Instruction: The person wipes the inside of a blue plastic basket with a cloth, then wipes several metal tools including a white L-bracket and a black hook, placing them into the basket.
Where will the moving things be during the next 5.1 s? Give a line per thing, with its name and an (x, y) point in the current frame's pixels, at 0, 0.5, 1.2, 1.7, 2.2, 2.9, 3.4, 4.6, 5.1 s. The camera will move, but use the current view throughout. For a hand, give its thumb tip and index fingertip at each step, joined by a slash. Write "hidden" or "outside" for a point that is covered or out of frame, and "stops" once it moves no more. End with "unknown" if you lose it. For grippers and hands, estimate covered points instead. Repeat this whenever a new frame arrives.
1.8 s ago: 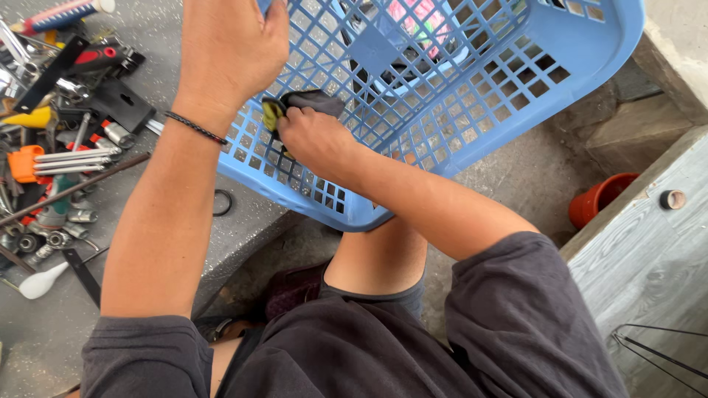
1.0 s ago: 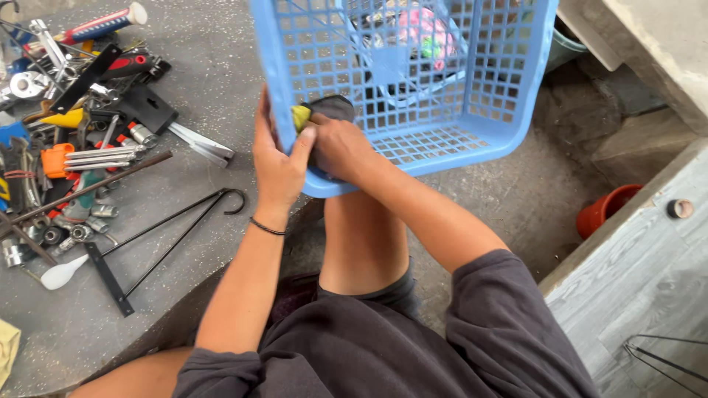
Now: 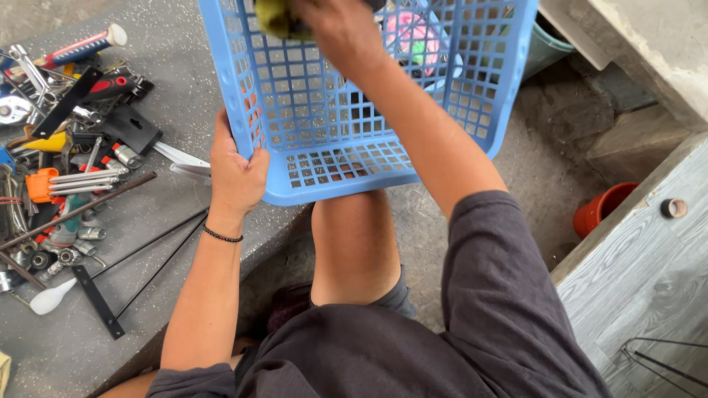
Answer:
large blue plastic basket: (365, 77) (372, 78) (364, 77) (369, 79) (366, 83) (364, 79) (402, 67) (348, 48) (337, 48)
yellow and gray cloth: (313, 44) (333, 15) (363, 24) (393, 12) (406, 94) (422, 121) (314, 125) (402, 71) (425, 49)
left hand: (260, 147)/(245, 99) (261, 147)/(247, 101) (261, 151)/(248, 109) (264, 153)/(253, 108) (272, 157)/(256, 111) (282, 155)/(266, 116) (285, 123)/(275, 79) (277, 143)/(254, 127) (274, 144)/(254, 131)

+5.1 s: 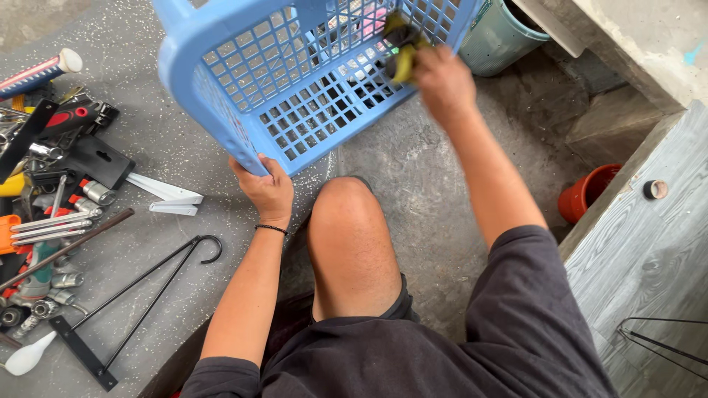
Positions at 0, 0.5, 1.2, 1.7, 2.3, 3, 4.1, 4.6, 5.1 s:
large blue plastic basket: (315, 55) (300, 52) (291, 60) (293, 54) (285, 65) (274, 56) (283, 67) (267, 64) (309, 52)
yellow and gray cloth: (403, 49) (330, 118) (314, 128) (271, 97) (296, 130) (197, 87) (263, 135) (262, 99) outside
left hand: (260, 156)/(239, 144) (261, 154)/(238, 142) (260, 152)/(233, 138) (263, 150)/(236, 137) (258, 154)/(238, 140) (257, 153)/(234, 137) (269, 183)/(219, 168) (133, 92)/(108, 59) (219, 150)/(203, 140)
right hand: (416, 81)/(406, 76) (366, 139)/(357, 134) (334, 143)/(325, 127) (271, 127)/(257, 106) (308, 170)/(297, 163) (206, 107)/(198, 80) (284, 140)/(267, 134) (287, 96)/(280, 86) (222, 18)/outside

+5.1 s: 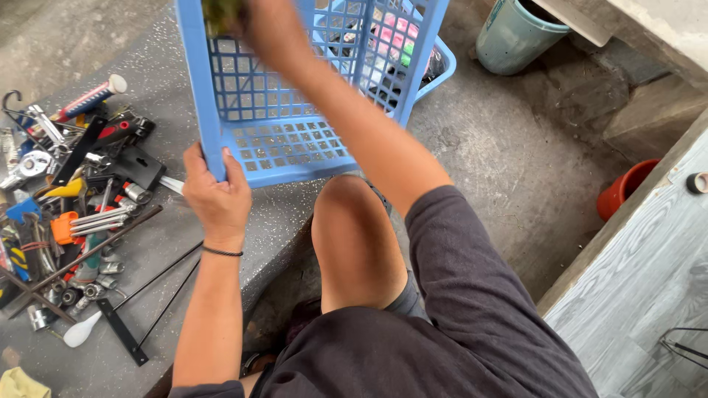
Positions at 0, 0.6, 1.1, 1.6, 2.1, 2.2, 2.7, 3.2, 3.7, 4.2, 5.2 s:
large blue plastic basket: (304, 61) (287, 67) (289, 76) (276, 72) (278, 82) (272, 80) (267, 73) (272, 74) (272, 72) (297, 58) (243, 79)
yellow and gray cloth: (227, 15) (309, 134) (287, 126) (249, 110) (314, 117) (330, 96) (333, 80) (262, 149) (347, 107) (307, 120) (211, 138)
left hand: (223, 151)/(210, 142) (243, 168)/(228, 163) (190, 84)/(164, 47) (198, 108)/(175, 84) (198, 115)/(173, 86) (200, 116)/(170, 84) (202, 120)/(164, 87) (203, 115)/(168, 88) (208, 114)/(174, 87) (278, 129)/(256, 119) (75, 88)/(68, 84)
right hand: (228, 36)/(222, 14) (311, 183)/(313, 147) (303, 157)/(284, 127) (264, 146)/(244, 109) (335, 122)/(328, 115) (337, 116)/(337, 103) (339, 101)/(338, 97) (283, 163)/(272, 160) (365, 131)/(353, 115) (332, 166)/(314, 128) (239, 162)/(212, 151)

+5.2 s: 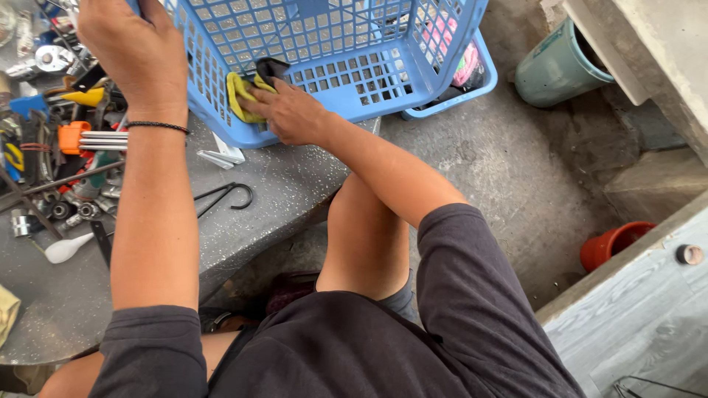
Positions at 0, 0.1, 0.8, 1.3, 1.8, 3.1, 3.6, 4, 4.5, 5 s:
large blue plastic basket: (315, 39) (316, 41) (311, 32) (320, 36) (318, 33) (313, 35) (310, 24) (311, 25) (314, 38) (311, 42)
yellow and gray cloth: (254, 92) (256, 104) (265, 113) (324, 70) (292, 79) (329, 51) (273, 72) (291, 76) (317, 86) (293, 112)
left hand: (143, 3)/outside (142, 3)/(139, 0) (143, 13)/outside (158, 15)/outside (155, 12)/outside (156, 2)/(153, 17) (156, 8)/outside (155, 12)/outside (156, 1)/(151, 8) (150, 4)/(155, 36)
right hand: (277, 123)/(252, 106) (287, 130)/(263, 120) (300, 134)/(284, 128) (343, 78)/(337, 72) (301, 98)/(290, 82) (324, 80)/(311, 58) (277, 91)/(260, 73) (272, 97)/(255, 88) (291, 96)/(281, 87) (267, 159)/(256, 149)

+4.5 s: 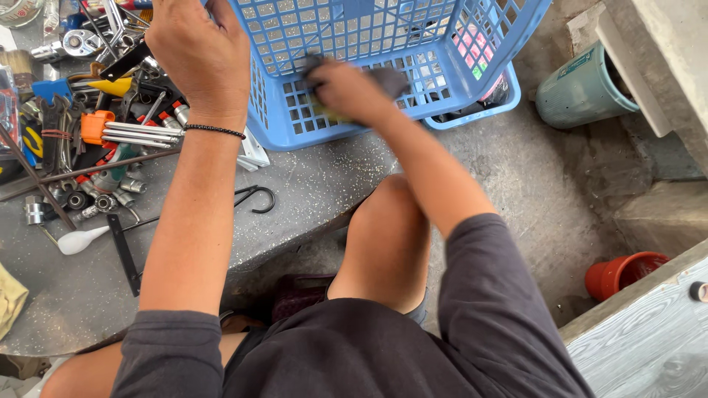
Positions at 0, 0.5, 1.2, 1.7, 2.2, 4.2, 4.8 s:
large blue plastic basket: (363, 39) (360, 43) (347, 45) (355, 39) (356, 31) (362, 18) (360, 25)
yellow and gray cloth: (348, 84) (324, 110) (359, 105) (411, 82) (421, 54) outside (373, 92)
left hand: outside outside/(206, 25) (208, 2)/(211, 23) outside (204, 3)/outside (214, 5)/outside outside
right hand: (321, 92)/(312, 83) (294, 155)/(285, 144) (350, 127)/(339, 119) (376, 118)/(366, 98) (388, 71)/(400, 34) outside (368, 131)/(359, 106)

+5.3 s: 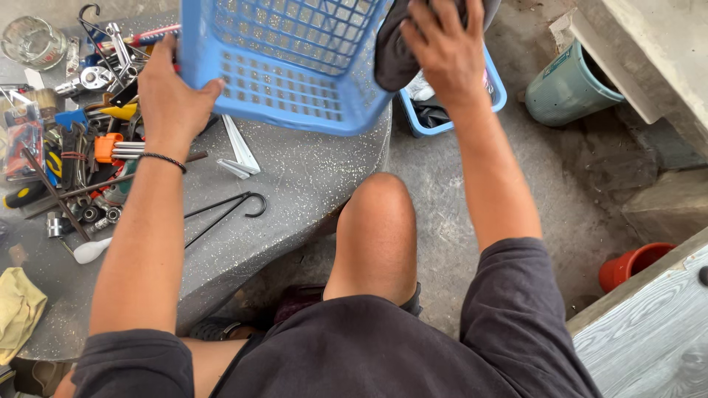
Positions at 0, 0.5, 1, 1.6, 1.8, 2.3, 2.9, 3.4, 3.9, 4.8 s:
yellow and gray cloth: (420, 35) (388, 50) (361, 47) (309, 67) (339, 62) (293, 86) (305, 92) (299, 88) (288, 104) (269, 117)
left hand: (214, 70)/(178, 37) (225, 42)/outside (203, 44)/(190, 17) (202, 43)/(192, 29) (207, 40)/(194, 27) (209, 45)/(198, 27) (213, 37)/(197, 22) (219, 34)/(201, 17) (213, 39)/outside (215, 39)/(189, 3)
right hand: (420, 44)/(410, 31) (378, 93)/(373, 70) (343, 74)/(340, 51) (299, 95)/(297, 75) (332, 73)/(338, 58) (300, 109)/(309, 102) (309, 113)/(304, 103) (287, 131)/(273, 103) (258, 136)/(261, 110) (256, 128)/(260, 103)

